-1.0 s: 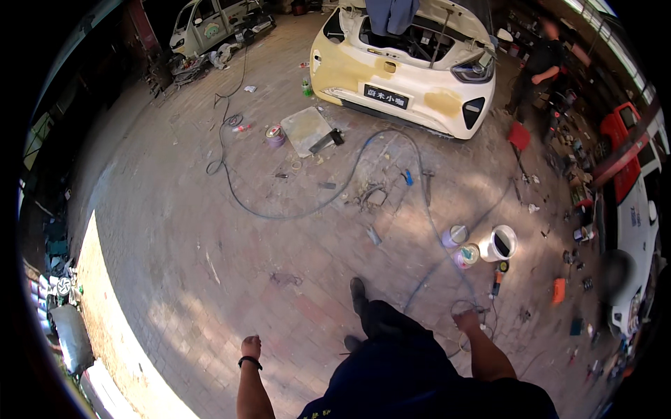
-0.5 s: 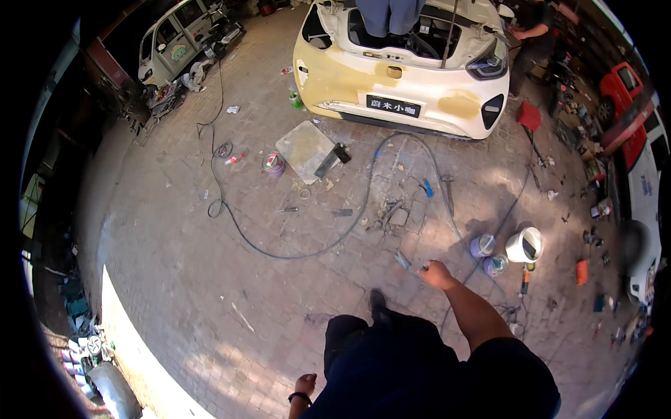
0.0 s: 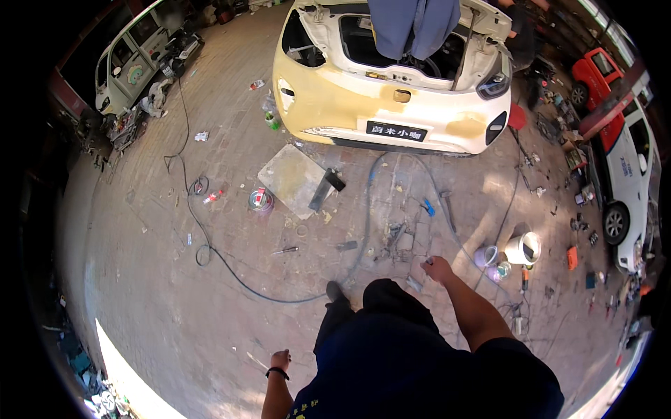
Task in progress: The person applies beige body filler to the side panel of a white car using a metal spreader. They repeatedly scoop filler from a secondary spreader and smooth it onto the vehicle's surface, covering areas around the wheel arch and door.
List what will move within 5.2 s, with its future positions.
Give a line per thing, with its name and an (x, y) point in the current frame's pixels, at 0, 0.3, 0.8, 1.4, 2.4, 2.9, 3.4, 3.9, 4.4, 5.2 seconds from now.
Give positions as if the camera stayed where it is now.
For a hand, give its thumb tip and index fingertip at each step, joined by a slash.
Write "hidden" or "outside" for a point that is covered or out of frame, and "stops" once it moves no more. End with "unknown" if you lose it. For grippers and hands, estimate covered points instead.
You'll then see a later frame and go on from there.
small gray piece of sandpaper: (426, 262) (420, 210) (403, 110) (403, 108) (355, 78) (359, 75) (326, 124) (184, 172) (146, 165) (117, 194)
left hand: (288, 348)/(290, 356) (229, 275)/(235, 279) (273, 291)/(273, 293) (263, 229)/(264, 235) (258, 265)/(263, 270) (261, 295)/(268, 300) (234, 309)/(242, 313) (167, 192)/(166, 190) (144, 170)/(142, 171) (117, 198)/(119, 194)
right hand: (420, 265)/(428, 265) (413, 206)/(413, 210) (401, 108)/(404, 107) (400, 104)/(402, 106) (351, 88)/(354, 80) (356, 81)/(358, 76) (323, 128)/(325, 127) (180, 178)/(182, 177) (143, 165)/(144, 167) (113, 194)/(114, 195)

